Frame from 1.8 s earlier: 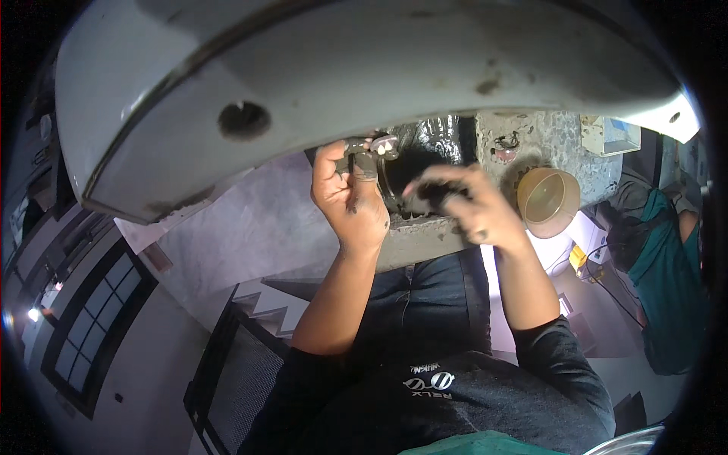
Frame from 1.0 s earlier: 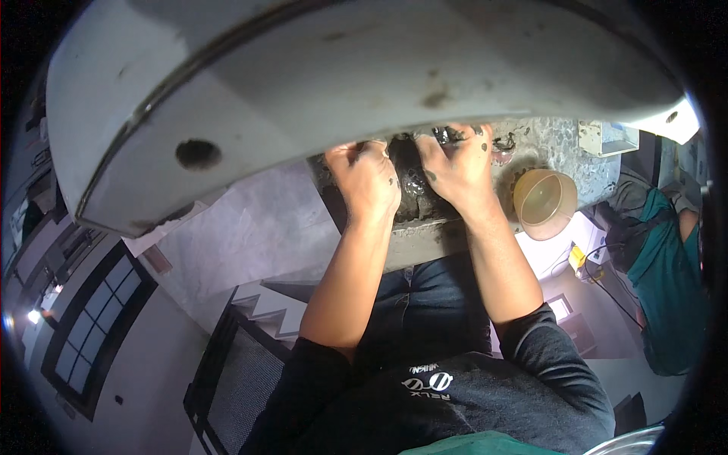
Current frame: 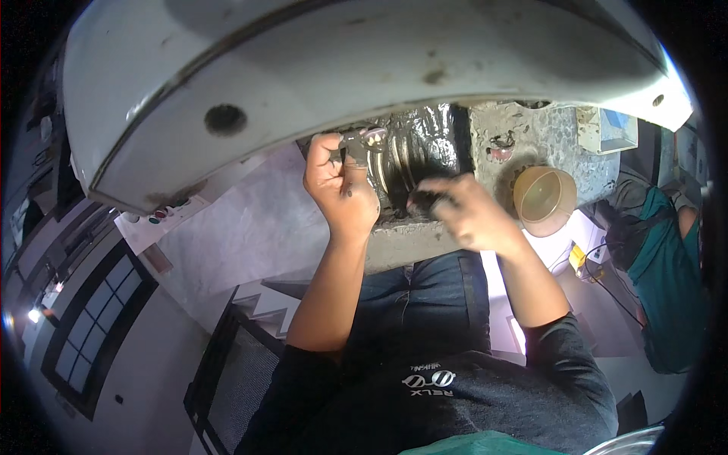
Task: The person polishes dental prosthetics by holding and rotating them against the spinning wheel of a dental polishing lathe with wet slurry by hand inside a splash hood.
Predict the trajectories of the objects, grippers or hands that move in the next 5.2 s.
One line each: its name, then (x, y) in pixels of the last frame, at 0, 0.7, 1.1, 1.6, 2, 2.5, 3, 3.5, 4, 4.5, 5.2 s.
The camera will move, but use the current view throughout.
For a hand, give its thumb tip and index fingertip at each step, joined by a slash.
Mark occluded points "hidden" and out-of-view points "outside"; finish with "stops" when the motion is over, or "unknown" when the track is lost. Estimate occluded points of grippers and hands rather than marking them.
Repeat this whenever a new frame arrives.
pink partial denture with white teeth: (373, 138) (390, 112) (391, 118) (389, 129) (385, 116) (375, 146) (377, 146) hidden hidden hidden hidden
left hand: (358, 142)/(351, 140) (382, 122)/(372, 109) (381, 123)/(374, 116) (377, 136)/(371, 132) (380, 117)/(369, 96) (364, 161)/(352, 143) (369, 151)/(361, 148) (380, 119)/(376, 113) (377, 129)/(373, 134) (381, 129)/(381, 122) (375, 124)/(373, 122)
right hand: (438, 219)/(424, 199) (426, 128)/(424, 106) (424, 131)/(422, 107) (431, 157)/(424, 121) (422, 125)/(416, 104) (386, 166)/(381, 131) (458, 197)/(433, 168) (433, 130)/(427, 108) (431, 146)/(423, 120) (429, 147)/(423, 116) (428, 137)/(421, 119)

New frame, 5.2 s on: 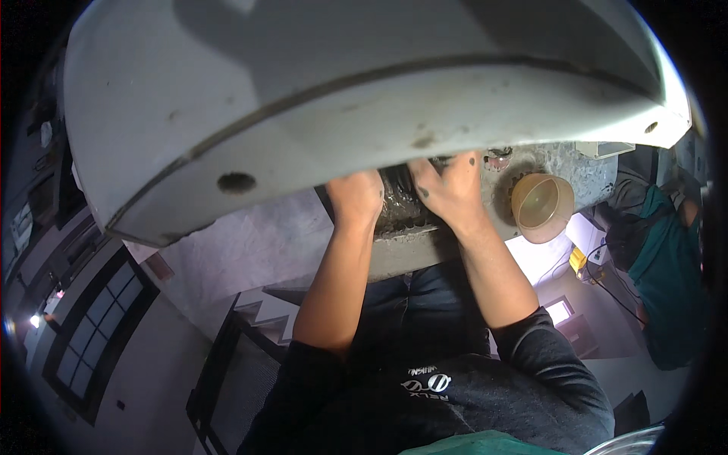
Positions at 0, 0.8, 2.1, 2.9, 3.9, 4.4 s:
left hand: (372, 135)/(370, 134) (369, 152)/(363, 155) (365, 129)/(373, 112) (380, 130)/(377, 131) (376, 125)/(374, 116) (372, 122)/(372, 104)
right hand: (425, 148)/(417, 130) (430, 234)/(413, 203) (416, 147)/(409, 130) (423, 137)/(414, 118) (424, 142)/(415, 118) (416, 146)/(410, 127)

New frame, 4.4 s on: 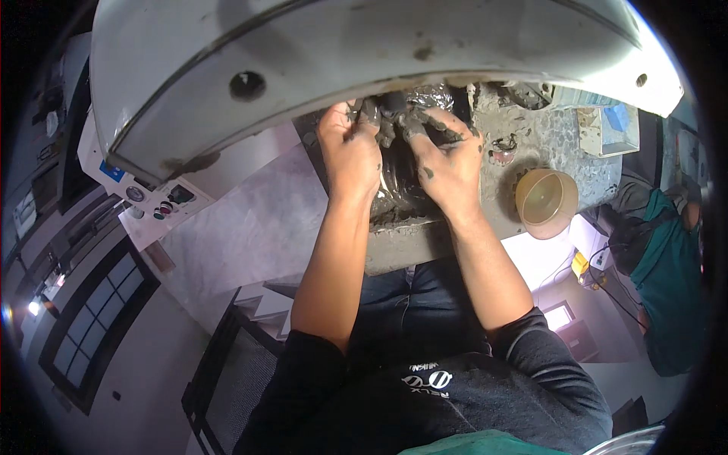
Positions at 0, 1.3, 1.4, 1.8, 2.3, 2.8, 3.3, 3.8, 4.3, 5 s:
pink partial denture with white teeth: (389, 121) hidden hidden hidden hidden (386, 141) (382, 166) (384, 154) (392, 128) (395, 119)
left hand: (376, 113)/(376, 95) (386, 125)/(386, 116) (386, 125)/(386, 117) (379, 124)/(378, 127) (387, 127)/(385, 126) (366, 149)/(363, 149) (366, 183)/(345, 178) (371, 166)/(364, 165) (378, 124)/(376, 123) (380, 129)/(374, 129)
right hand: (419, 137)/(413, 119) (427, 136)/(419, 119) (425, 134)/(417, 118) (425, 135)/(416, 118) (427, 135)/(423, 121) (421, 156)/(421, 112) (399, 231)/(386, 196) (481, 191)/(465, 143) (430, 138)/(421, 118) (427, 135)/(421, 116)

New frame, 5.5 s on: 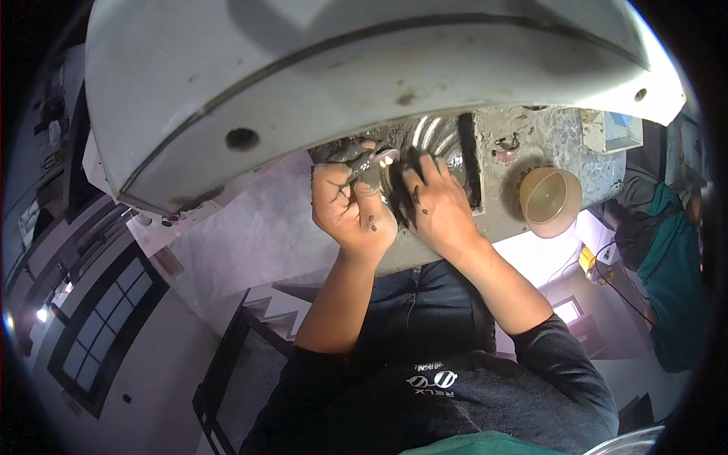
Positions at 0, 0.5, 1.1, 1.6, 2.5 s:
pink partial denture with white teeth: (384, 157) (392, 145) (396, 129) stops
left hand: (367, 168)/(356, 171) (374, 151)/(370, 154) (380, 125)/(375, 126) (384, 131)/(380, 134) (376, 132)/(373, 124)
right hand: (409, 199)/(415, 165) (440, 166)/(434, 127) (429, 140)/(424, 120) (427, 147)/(422, 129) (424, 145)/(418, 125)

